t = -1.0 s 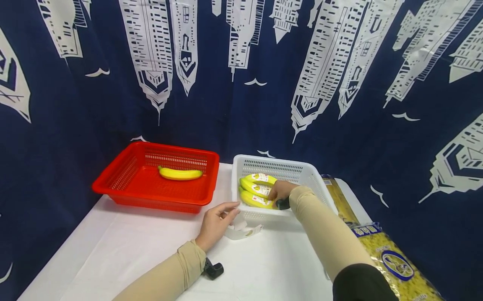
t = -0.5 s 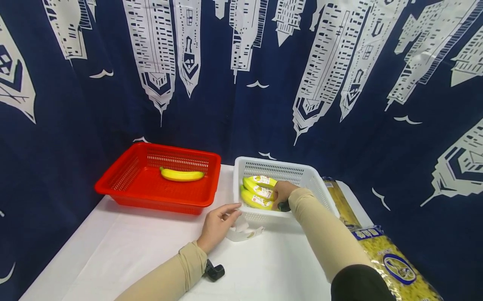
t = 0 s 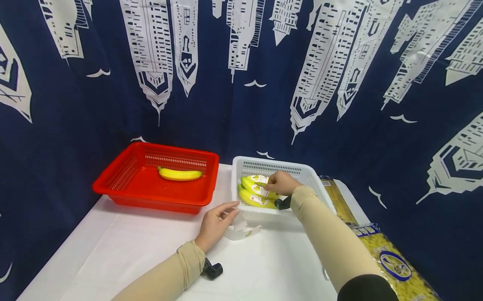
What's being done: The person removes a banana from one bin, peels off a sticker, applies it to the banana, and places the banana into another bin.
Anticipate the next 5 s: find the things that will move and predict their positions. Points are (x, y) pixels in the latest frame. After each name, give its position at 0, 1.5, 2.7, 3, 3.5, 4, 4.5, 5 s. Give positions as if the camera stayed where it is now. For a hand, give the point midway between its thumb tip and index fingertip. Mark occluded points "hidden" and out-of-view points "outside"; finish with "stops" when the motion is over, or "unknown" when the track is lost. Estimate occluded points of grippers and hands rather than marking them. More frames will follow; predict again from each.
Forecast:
yellow banana: (180, 175) (180, 175) (185, 180) (184, 181) (185, 180) (181, 175) (181, 168) (197, 176)
left hand: (244, 208) (180, 143) (182, 179) (181, 183) (182, 183) (179, 178) (179, 170) (191, 185)
right hand: (273, 191) (210, 204) (210, 204) (211, 204) (210, 204) (210, 203) (211, 203) (215, 200)

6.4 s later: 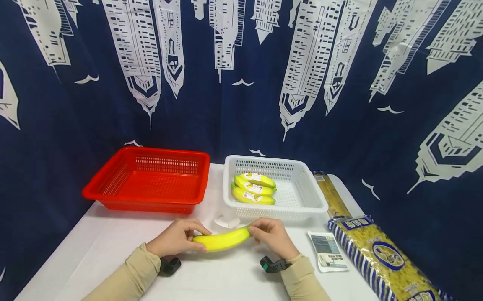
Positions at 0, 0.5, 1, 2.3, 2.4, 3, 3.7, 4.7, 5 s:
yellow banana: (221, 242) (217, 250) (217, 252) stops
white printed sticker: hidden hidden hidden (238, 232) (235, 232) (222, 240) (223, 243) (223, 245) (223, 248)
left hand: (214, 243) (212, 250) (212, 254) (224, 241) stops
right hand: (253, 229) (248, 242) (247, 244) (247, 229) (245, 229) (236, 239) (236, 241) (235, 240) (234, 236)

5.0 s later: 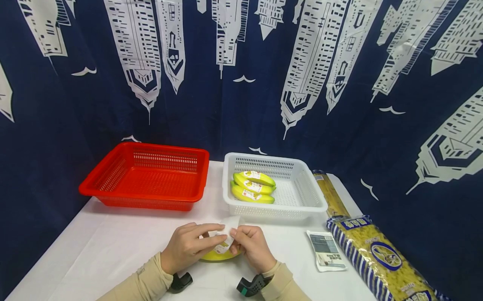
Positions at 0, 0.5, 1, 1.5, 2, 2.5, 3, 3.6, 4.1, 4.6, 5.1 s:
white sticker backing strip: (229, 229) (229, 228) (229, 228) (230, 228) (235, 224) (236, 222) (243, 219) (236, 217) (223, 224) stops
white printed sticker: (222, 247) (221, 249) (222, 250) (223, 248) (219, 241) (218, 239) (215, 231) (218, 239) (220, 239) (218, 247) (214, 254)
left hand: (228, 240) (228, 244) (228, 245) (223, 241) (219, 239) (215, 236) (209, 233) (215, 234) (215, 237) (215, 241) (212, 249)
right hand: (234, 234) (237, 234) (237, 234) (241, 232) (248, 225) (250, 223) (252, 222) (239, 226) (231, 235) (229, 245) (225, 249)

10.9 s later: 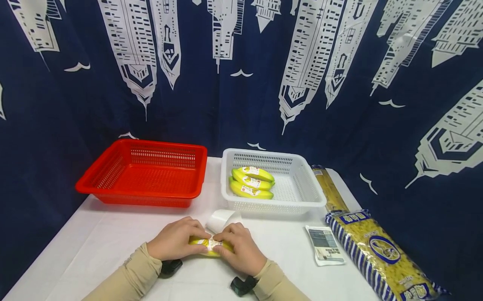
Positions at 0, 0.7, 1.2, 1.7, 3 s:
yellow banana: (211, 247) (212, 248) (224, 249) (268, 206) (247, 196)
white printed sticker: (211, 245) (212, 245) (226, 247) (271, 205) hidden
left hand: (215, 246) (212, 245) (223, 201) (231, 195) (231, 195)
right hand: (219, 245) (223, 248) (239, 249) (281, 211) (262, 201)

